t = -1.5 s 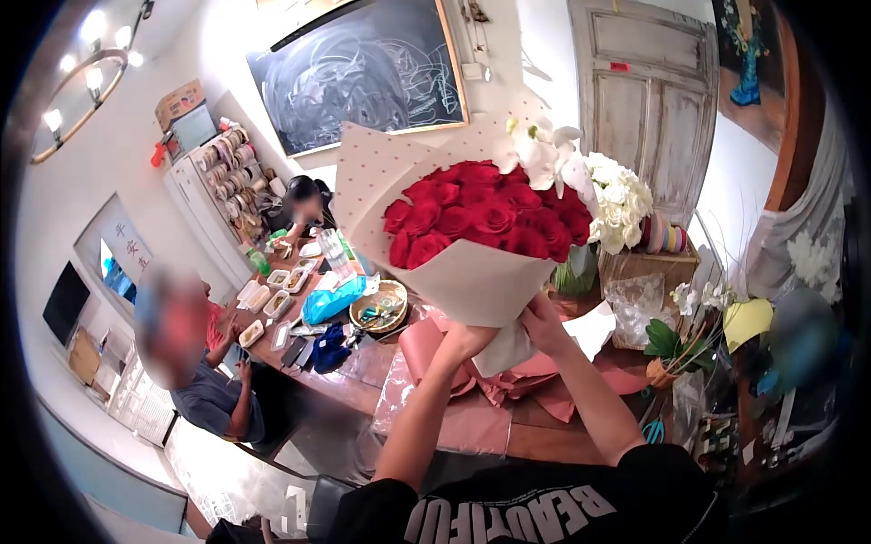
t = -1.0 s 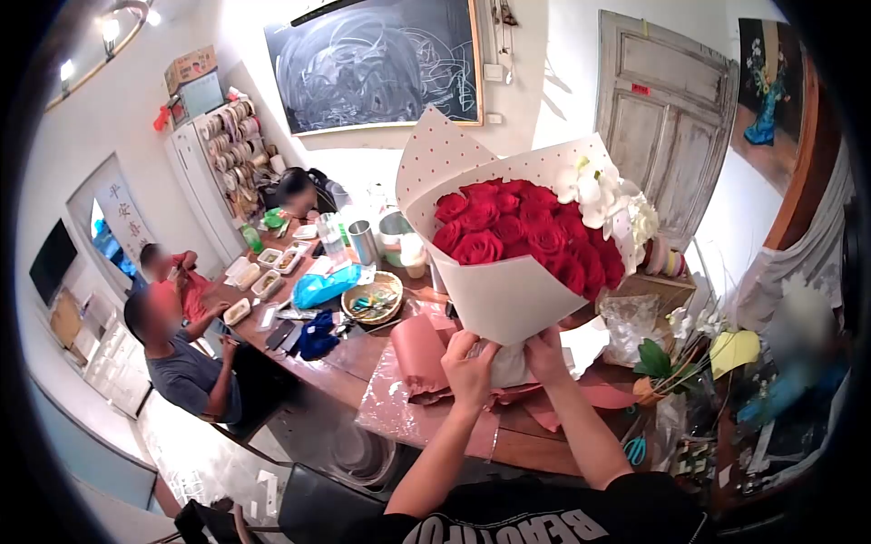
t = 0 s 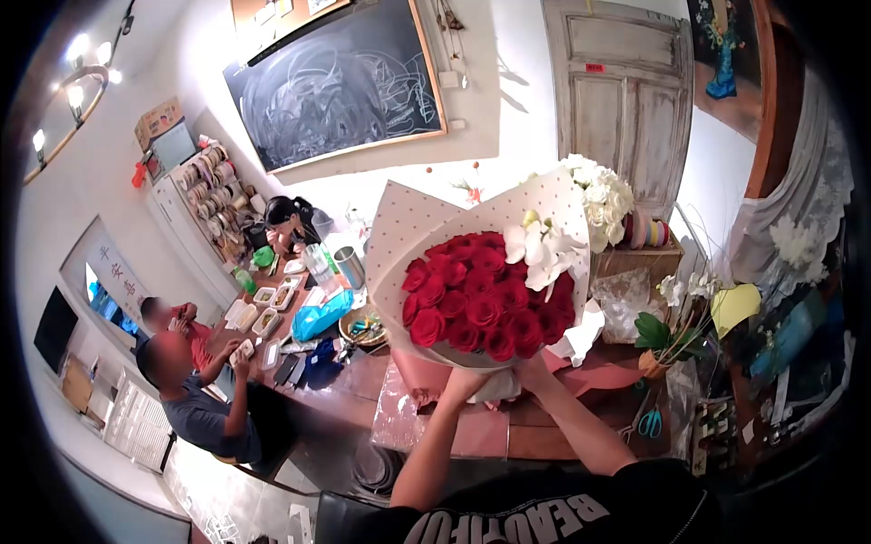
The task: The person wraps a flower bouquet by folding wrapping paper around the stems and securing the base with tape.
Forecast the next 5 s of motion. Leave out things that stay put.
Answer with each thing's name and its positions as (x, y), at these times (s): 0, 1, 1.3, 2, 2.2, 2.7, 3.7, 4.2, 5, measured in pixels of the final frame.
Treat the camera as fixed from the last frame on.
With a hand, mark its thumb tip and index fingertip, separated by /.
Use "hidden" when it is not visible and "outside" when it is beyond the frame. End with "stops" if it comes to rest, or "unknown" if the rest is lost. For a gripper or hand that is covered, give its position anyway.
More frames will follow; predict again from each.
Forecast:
red rose bouquet in white dotted paper: (483, 296) (484, 328) (482, 319) (488, 308) (473, 297) (477, 292) (492, 287) (477, 295) (441, 325)
left hand: (506, 362)/(496, 335) (501, 370)/(490, 345) (498, 363)/(488, 337) (508, 361)/(498, 337) (506, 353)/(502, 342) (505, 348)/(502, 340) (518, 333)/(512, 320) (500, 337)/(493, 327) (423, 358)/(413, 343)
right hand: (503, 362)/(501, 337) (505, 350)/(504, 327) (505, 338)/(502, 316) (517, 354)/(515, 332) (522, 366)/(522, 340) (502, 377)/(510, 346) (509, 345)/(551, 310) (509, 348)/(541, 313) (498, 351)/(501, 331)

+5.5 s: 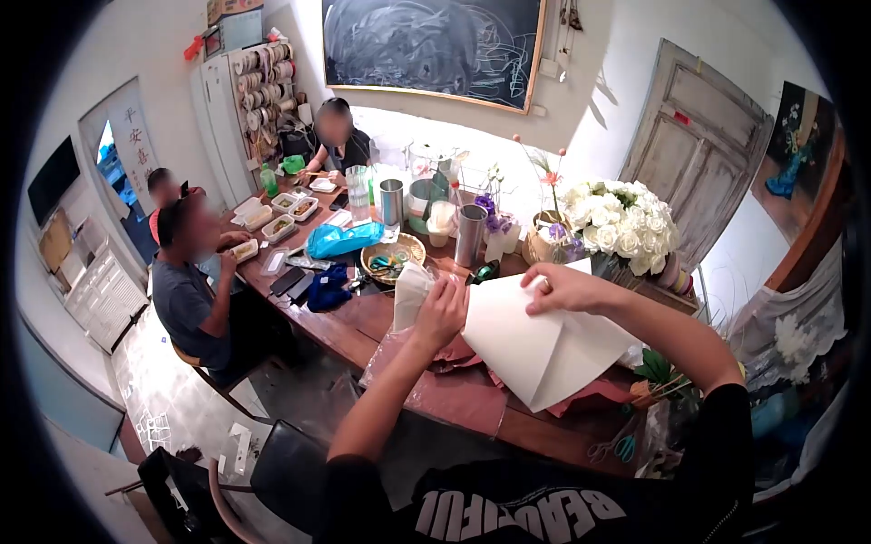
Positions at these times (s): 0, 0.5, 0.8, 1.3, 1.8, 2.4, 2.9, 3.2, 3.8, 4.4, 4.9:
red rose bouquet in white dotted paper: (524, 333) (522, 350) (519, 358) (517, 363) (515, 363) (522, 365) (526, 375) (526, 375) (521, 382) (523, 386) (506, 351)
left hand: (462, 301)/(461, 290) (485, 309)/(486, 298) (485, 319)/(485, 311) (494, 319)/(494, 313) (497, 316)/(498, 309) (501, 315)/(502, 308) (501, 323)/(498, 321) (498, 325)/(498, 321) (493, 335)/(493, 328) (488, 330)/(494, 321) (473, 345)/(478, 323)
right hand: (528, 312)/(526, 292) (496, 298)/(506, 296) (505, 314)/(509, 303) (510, 334)/(509, 340) (521, 329)/(510, 330) (526, 329)/(513, 329) (527, 332)/(528, 336) (525, 331)/(524, 333) (514, 332)/(521, 332) (515, 337)/(527, 336) (567, 296)/(567, 271)

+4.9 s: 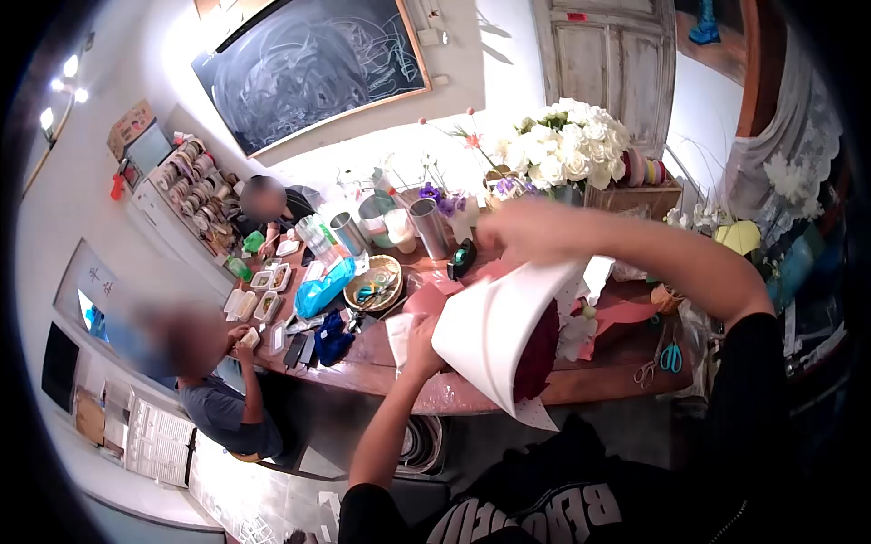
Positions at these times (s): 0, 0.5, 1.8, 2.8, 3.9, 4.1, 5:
red rose bouquet in white dotted paper: (493, 333) (423, 276) (409, 304) (349, 366) (393, 333) (380, 326) (374, 310)
white paper scrap: (596, 276) (596, 276) (596, 276) (596, 276) (560, 285) (568, 297) (568, 297)
dusty pink wrapping paper: (599, 316) (535, 311) (542, 297) stops
left hand: (459, 341)/(453, 320) (460, 331)/(453, 319) (460, 351)/(457, 341) (407, 396)/(402, 393) (453, 357)/(454, 358) (440, 349)/(443, 349) (438, 333)/(440, 334)
right hand: (504, 268)/(496, 242) (538, 341)/(536, 327) (498, 385)/(501, 344) (527, 391)/(520, 391) (557, 325)/(559, 328) (633, 348)/(635, 345) (629, 324)/(630, 318)

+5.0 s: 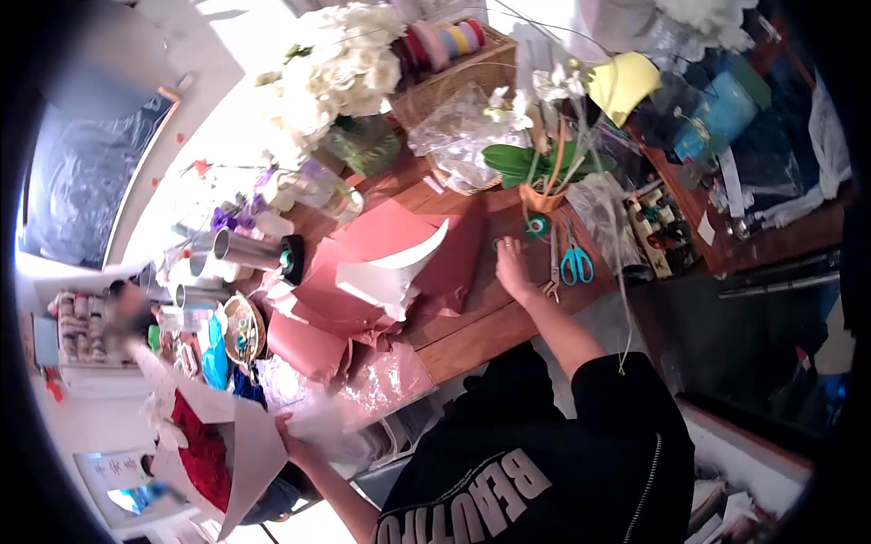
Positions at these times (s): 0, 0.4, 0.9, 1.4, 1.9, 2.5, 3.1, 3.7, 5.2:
red rose bouquet in white dotted paper: (220, 449) (264, 408) (283, 396) (234, 377) (242, 363) (216, 365) (226, 351) (253, 332) (207, 369)
small greenish tape roll: (508, 245) (516, 340) (468, 347) (403, 355) (318, 360) (270, 347) (328, 353) (338, 355) (310, 380)
left hand: (280, 421)/(284, 417) (312, 430)/(309, 423) (321, 426)/(314, 413) (314, 388)/(312, 368) (310, 372)/(306, 358) (295, 369)/(292, 356) (272, 366)/(259, 359) (312, 351)/(300, 343) (288, 411)/(263, 375)
right hand: (501, 255)/(500, 245) (502, 341)/(508, 338) (330, 415)/(313, 399) (323, 415)/(312, 397) (316, 379)/(321, 361) (257, 367)/(262, 349) (317, 365)/(318, 345) (323, 370)/(323, 343) (300, 397)/(299, 378)

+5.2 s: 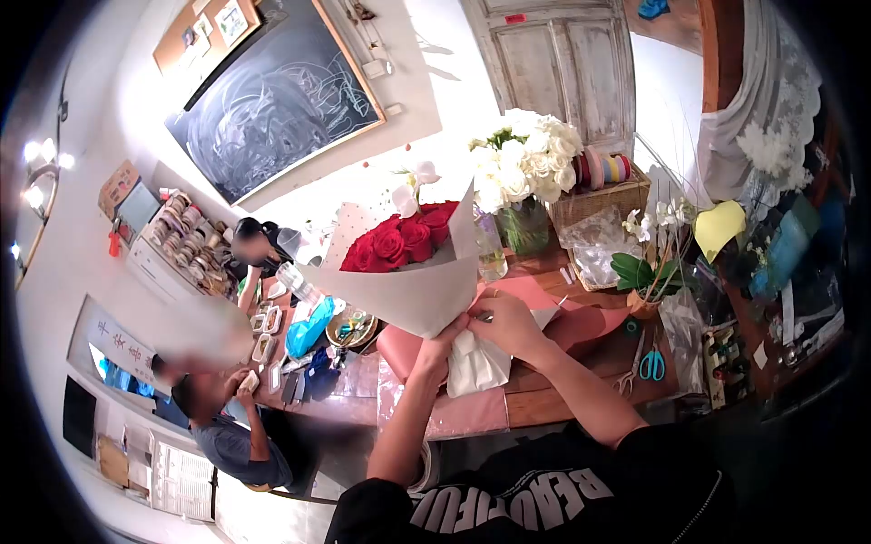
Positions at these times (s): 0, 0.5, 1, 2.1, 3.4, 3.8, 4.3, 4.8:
red rose bouquet in white dotted paper: (415, 272) (442, 281) (439, 281) (471, 326) (394, 311) (409, 338) (421, 349) (422, 330)
small greenish tape roll: (483, 316) (510, 317) (506, 321) (423, 239) (340, 299) (366, 274) (360, 280) (366, 284)
left hand: (473, 315)/(456, 296) (490, 328)/(493, 321) (484, 321)/(490, 320) (401, 304)/(404, 290) (349, 319)/(347, 317) (363, 335)/(357, 332) (365, 338)/(362, 322) (368, 333)/(359, 309)
right hand: (470, 324)/(473, 314) (496, 325)/(496, 324) (494, 324)/(494, 315) (407, 243)/(427, 242) (326, 293)/(343, 298) (350, 266)/(360, 276) stops

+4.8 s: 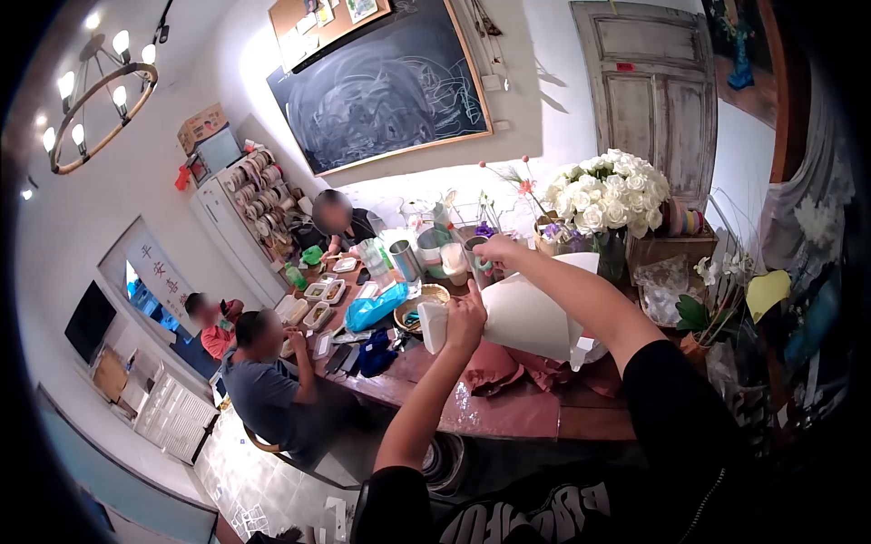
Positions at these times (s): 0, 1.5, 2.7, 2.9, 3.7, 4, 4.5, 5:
red rose bouquet in white dotted paper: (524, 316) (459, 283) (507, 240) (508, 237) (490, 265) (495, 268) (497, 258) (492, 256)
small greenish tape roll: (480, 262) (529, 311) hidden hidden (480, 345) (476, 347) (460, 351) (467, 350)
left hand: (472, 307)/(470, 283) (501, 324)/(506, 318) (522, 309)/(509, 271) (488, 301)/(463, 262) (462, 329)/(456, 318) (473, 354)/(464, 336) (474, 348)/(468, 332) (485, 342)/(486, 332)
right hand: (470, 247)/(477, 260) (510, 314)/(518, 308) (510, 302)/(508, 281) (520, 305)/(516, 287) (522, 341)/(487, 337) (531, 340)/(495, 337) (525, 338)/(496, 338) (513, 349)/(478, 340)

